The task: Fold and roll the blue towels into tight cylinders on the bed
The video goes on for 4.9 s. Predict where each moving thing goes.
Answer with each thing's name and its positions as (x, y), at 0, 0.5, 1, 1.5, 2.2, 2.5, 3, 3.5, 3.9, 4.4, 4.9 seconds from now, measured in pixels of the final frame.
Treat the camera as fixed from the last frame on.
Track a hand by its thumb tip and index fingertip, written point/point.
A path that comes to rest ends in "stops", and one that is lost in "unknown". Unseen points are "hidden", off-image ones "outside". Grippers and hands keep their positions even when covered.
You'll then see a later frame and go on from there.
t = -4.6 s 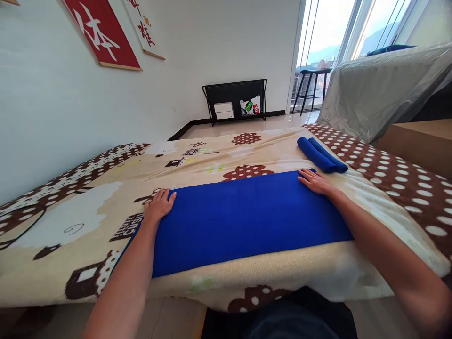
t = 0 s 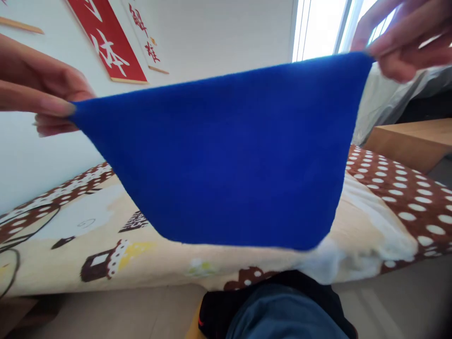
blue towel: (235, 123) (238, 122) (249, 191) (252, 201) stops

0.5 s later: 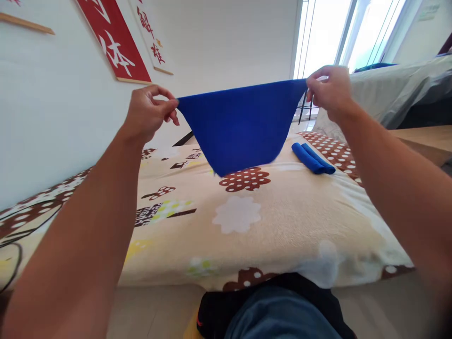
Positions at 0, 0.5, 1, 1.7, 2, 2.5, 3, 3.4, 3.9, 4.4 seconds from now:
blue towel: (242, 125) (251, 194) (253, 203) stops
left hand: (182, 107)/(178, 109) (212, 226)/(214, 227) (207, 247)/(209, 247) (246, 229)/(239, 213) (228, 234)/(223, 219) (245, 218)/(240, 205) (231, 208)/(232, 195) (244, 199)/(240, 189) (241, 188)/(241, 180) (235, 179)/(234, 173)
right hand: (299, 82)/(305, 90) (300, 209)/(297, 209) (315, 232)/(307, 231) (272, 227)/(272, 210) (287, 227)/(288, 212) (258, 216)/(259, 203) (275, 203)/(273, 190) (259, 198)/(260, 188) (254, 187)/(251, 180) (258, 177)/(260, 171)

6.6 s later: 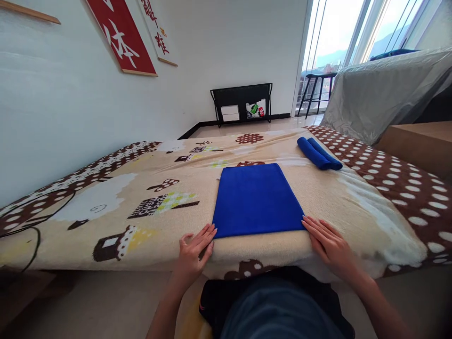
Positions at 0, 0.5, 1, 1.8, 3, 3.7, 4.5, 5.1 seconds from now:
left hand: (211, 245)/(219, 230) (228, 239)/(237, 224) (212, 235)/(220, 229) (208, 237)/(208, 235) (248, 238)/(258, 229) (246, 245)/(248, 227) (212, 238)/(218, 230) (207, 237)/(214, 233)
right hand: (311, 238)/(300, 222) (301, 234)/(290, 223) (310, 227)/(301, 222) (316, 229)/(312, 230) (267, 237)/(261, 231) (278, 239)/(268, 228) (309, 231)/(299, 221) (315, 228)/(303, 223)

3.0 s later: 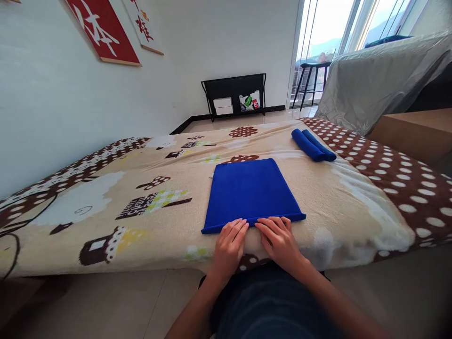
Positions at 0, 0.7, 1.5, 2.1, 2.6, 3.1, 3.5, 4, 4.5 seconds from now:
left hand: (242, 234)/(252, 224) (240, 241)/(241, 223) (205, 235)/(210, 227) (200, 235)/(207, 230) (202, 236)/(207, 236) (243, 230)/(249, 222) (250, 229)/(249, 226) (214, 225)/(210, 229) (237, 232)/(244, 222)
right hand: (261, 232)/(254, 226) (272, 234)/(262, 222) (302, 223)/(293, 214) (309, 221)/(297, 216) (308, 222)/(301, 223) (275, 225)/(266, 220) (258, 225)/(261, 224) (288, 214)/(293, 215) (269, 227)/(257, 220)

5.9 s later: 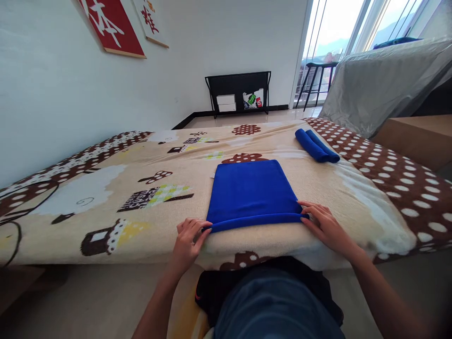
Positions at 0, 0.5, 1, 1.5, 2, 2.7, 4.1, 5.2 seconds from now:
left hand: (209, 230)/(212, 227) (209, 231)/(216, 225) (206, 224)/(212, 219) (205, 226)/(211, 220) (227, 231)/(233, 218) (225, 223)/(226, 211) (207, 223)/(214, 215) (236, 221)/(241, 210)
right hand: (304, 220)/(302, 217) (304, 219)/(298, 215) (304, 213)/(299, 209) (304, 214)/(297, 208) (278, 222)/(273, 209) (280, 213)/(278, 204) (301, 211)/(294, 203) (272, 214)/(265, 205)

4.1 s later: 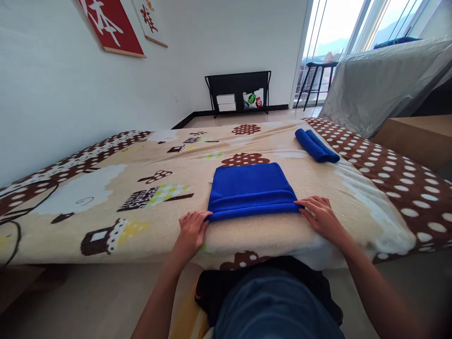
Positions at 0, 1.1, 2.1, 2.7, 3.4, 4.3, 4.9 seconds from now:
blue towel: (251, 192) (251, 195) (250, 197) (250, 195) (249, 197) stops
left hand: (207, 222)/(213, 215) (235, 221)/(240, 210) (214, 218)/(217, 208) (224, 212)/(225, 203) (207, 225)/(214, 213) (236, 224)/(248, 211) (226, 221)/(234, 210)
right hand: (300, 210)/(293, 203) (271, 214)/(265, 205) (291, 206)/(288, 199) (277, 206)/(274, 197) (299, 214)/(290, 205) (271, 220)/(260, 212) (272, 213)/(267, 206)

